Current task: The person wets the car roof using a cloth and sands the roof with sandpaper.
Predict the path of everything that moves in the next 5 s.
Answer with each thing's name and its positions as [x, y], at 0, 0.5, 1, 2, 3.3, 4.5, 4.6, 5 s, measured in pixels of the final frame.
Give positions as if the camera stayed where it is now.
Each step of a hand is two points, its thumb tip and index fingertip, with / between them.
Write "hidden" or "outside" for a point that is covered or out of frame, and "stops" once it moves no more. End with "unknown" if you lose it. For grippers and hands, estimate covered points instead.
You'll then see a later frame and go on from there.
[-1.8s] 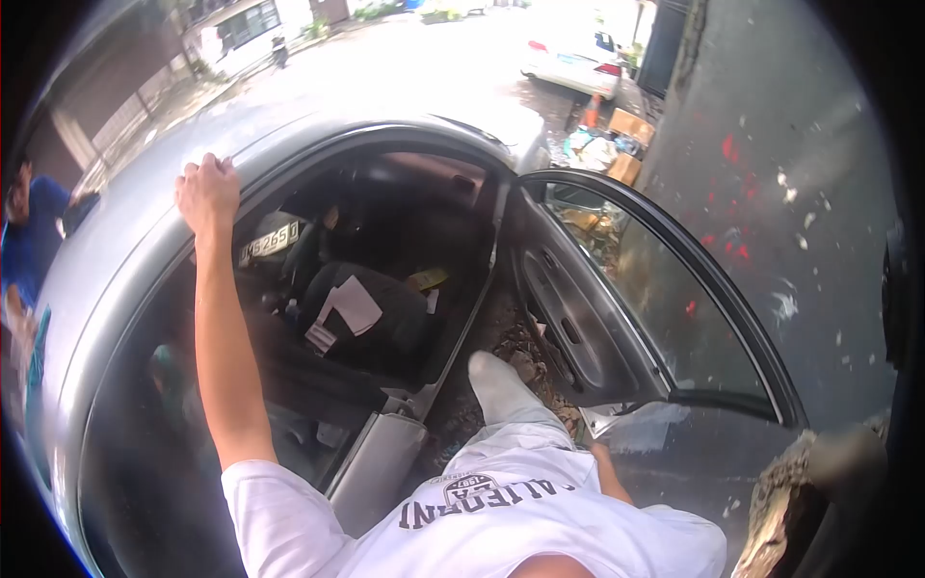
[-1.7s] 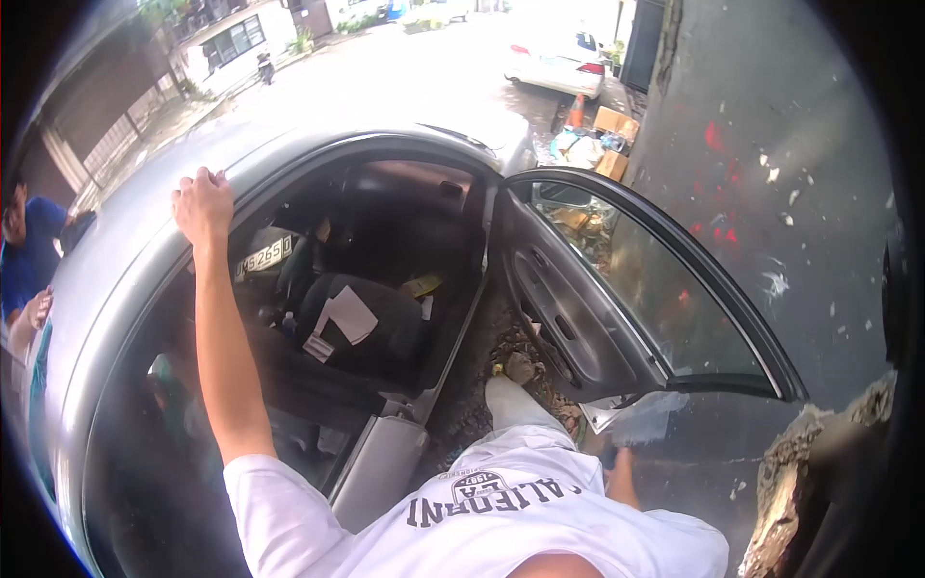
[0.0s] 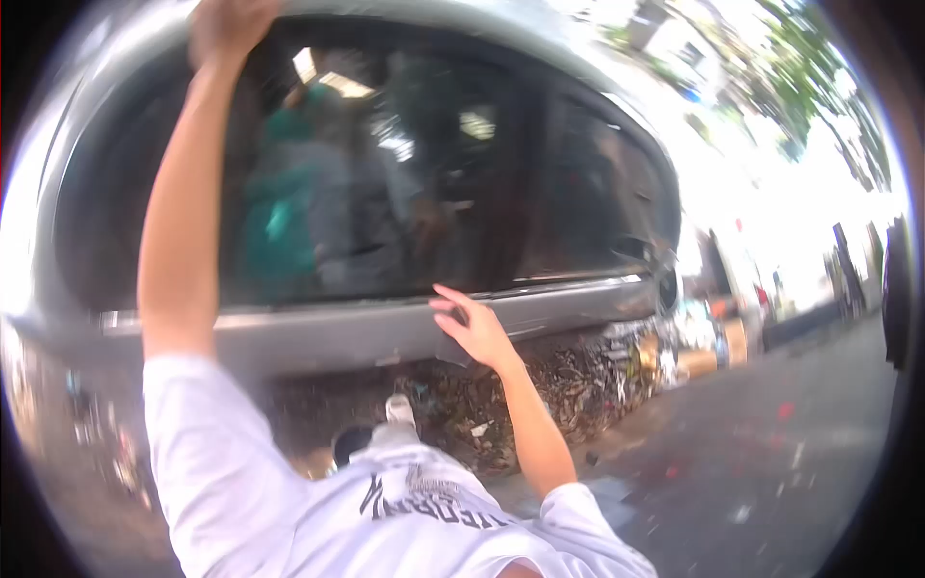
silver rear car door: [347, 296] [347, 296] [347, 296] [347, 296] [347, 296] [362, 396] [368, 407] [267, 501]
black plastic bucket: [354, 444] [354, 444] [354, 444] [310, 460] [155, 434] hidden hidden hidden
dark sandpaper sheet: [455, 335] [498, 423] [510, 382] hidden [178, 390] hidden hidden outside
left hand: outside [234, 355]/[235, 347] [393, 438]/[383, 447] [297, 482]/[299, 479] [172, 463]/[177, 466] [137, 462]/[147, 447] [115, 523]/[107, 476] unknown
right hand: [442, 321]/[443, 290] [485, 413]/[485, 408] [498, 381]/[500, 376] [489, 372]/[491, 367] [177, 362]/[178, 368] [264, 542]/[266, 538] [279, 554]/[280, 550] outside

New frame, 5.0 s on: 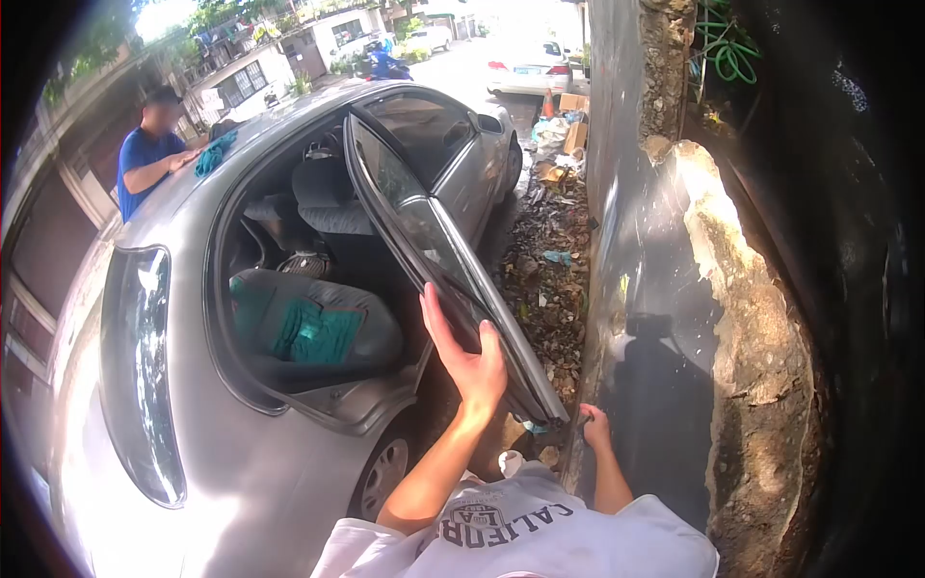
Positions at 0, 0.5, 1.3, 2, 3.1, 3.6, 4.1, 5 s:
silver rear car door: [465, 282] [469, 251] [480, 273] [466, 250] stops
teal cloth: [214, 153] [214, 153] [214, 153] [223, 144] [200, 388] [362, 561] [392, 567] [436, 572]
dark sandpaper sheet: [584, 422] hidden hidden hidden [491, 407] [259, 211] [489, 107] hidden
left hand: [486, 327]/[427, 289] [535, 310]/[495, 276] [301, 215]/[276, 192] [235, 141]/[217, 134] [199, 421]/[202, 431] outside [391, 536]/[389, 534] [415, 577]/outside
right hand: [587, 417]/[581, 404] [583, 405]/[585, 408] [589, 415]/[590, 413] [578, 459]/[592, 449] [474, 398]/[471, 402] [272, 179]/[257, 176] [552, 81]/outside [229, 519]/[218, 511]

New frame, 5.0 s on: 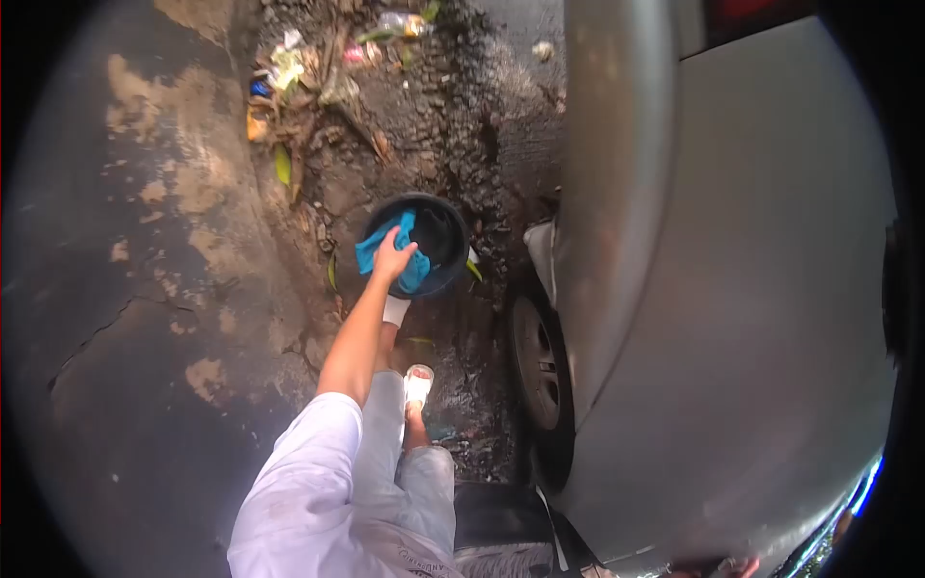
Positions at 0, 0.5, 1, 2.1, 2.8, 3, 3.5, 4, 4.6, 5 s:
teal cloth: [393, 254] [401, 250] [588, 442] [786, 571] outside outside [786, 570] outside outside [792, 563]
left hand: [417, 245]/[396, 224] [401, 259]/[400, 238] [596, 459]/[599, 393] unknown
right hand: outside/[750, 552] [737, 526]/[758, 499] outside outside outside outside outside outside outside outside

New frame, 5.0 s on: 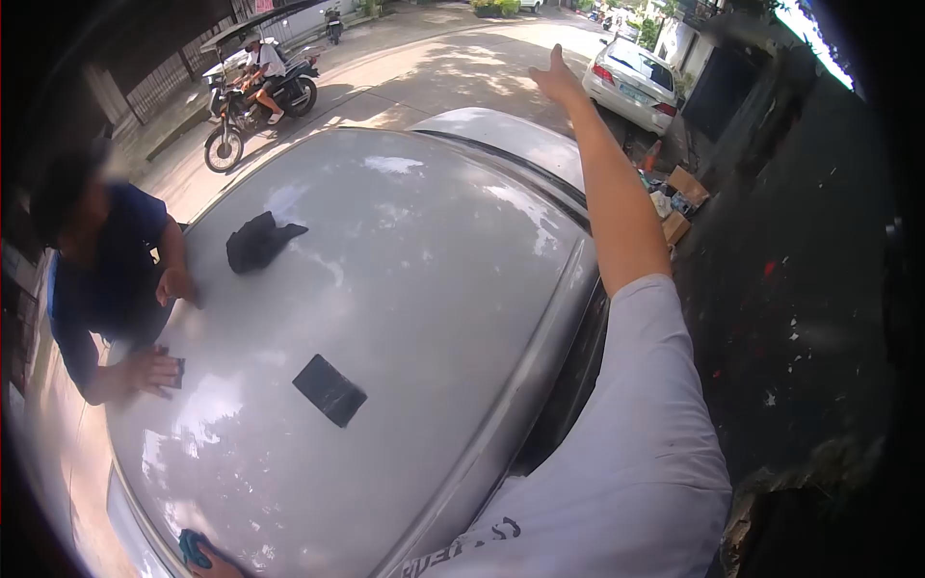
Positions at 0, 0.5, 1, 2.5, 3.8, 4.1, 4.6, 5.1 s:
teal cloth: [195, 548] [194, 549] [265, 524] [354, 381] stops
dark sandpaper sheet: [330, 390] [330, 390] [317, 386] [429, 246] [341, 273] [293, 573] outside outside
left hand: [200, 542]/[187, 558] [196, 545]/[175, 557] [279, 504]/[253, 512] [228, 576]/outside outside outside outside outside
right hand: [525, 66]/[559, 40] [385, 206]/[365, 172] [345, 465]/[303, 420] [403, 281]/[410, 252] [326, 279]/[315, 268] outside outside outside

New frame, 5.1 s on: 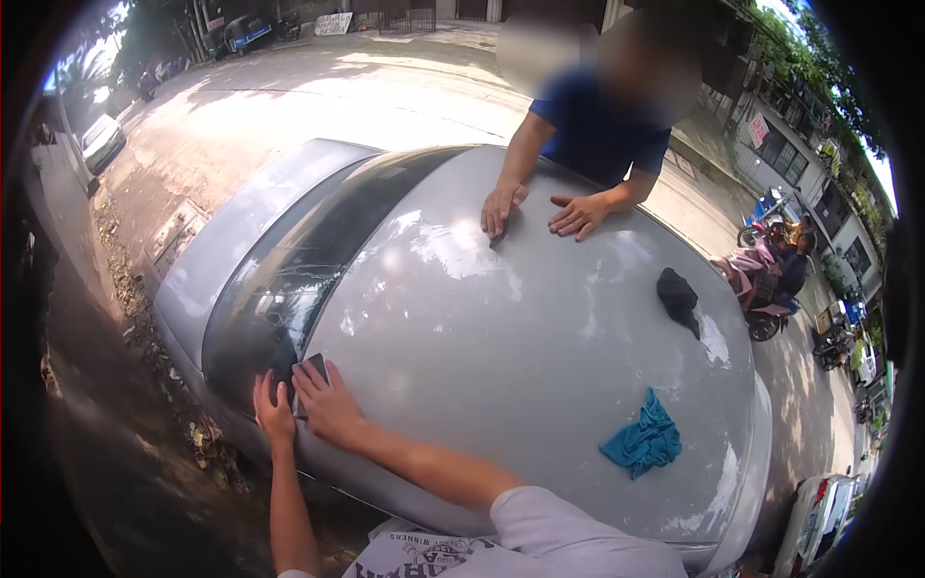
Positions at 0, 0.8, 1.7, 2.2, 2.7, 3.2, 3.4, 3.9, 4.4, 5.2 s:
dark sandpaper sheet: [311, 381] [463, 295] [401, 241] [465, 314] [568, 308] [561, 311] [400, 348] [393, 345] hidden hidden
left hand: [280, 386]/[268, 373] [281, 388]/[270, 376] [278, 386]/[270, 375] [278, 387]/[270, 377] [280, 384]/[270, 375] [278, 384]/[268, 376] [278, 387]/[268, 379] [277, 391]/[267, 384] [291, 369]/[278, 360] [367, 323]/[344, 300]
right hand: [305, 413]/[299, 378] [444, 320]/[451, 287] [378, 252]/[391, 233] [446, 336]/[453, 304] [536, 309]/[555, 290] [522, 313]/[536, 290] [373, 370]/[387, 336] [363, 369]/[378, 334] [625, 488]/[639, 463] [629, 495]/[650, 477]

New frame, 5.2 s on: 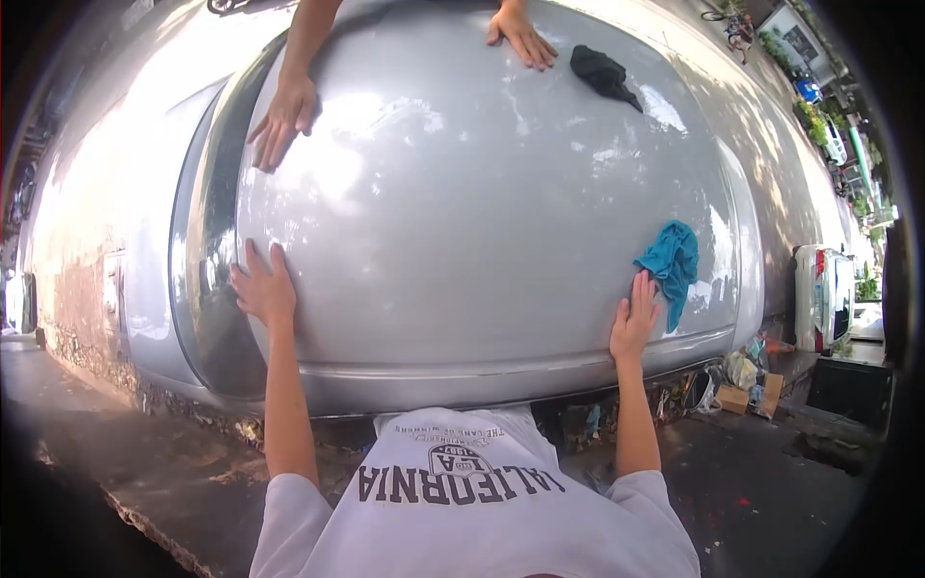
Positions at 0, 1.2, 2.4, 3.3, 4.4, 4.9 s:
teal cloth: [671, 264] [671, 264] [671, 264] [671, 264] [295, 246] [247, 124]
dark sandpaper sheet: hidden hidden [572, 254] [582, 261] [612, 219] [608, 224]

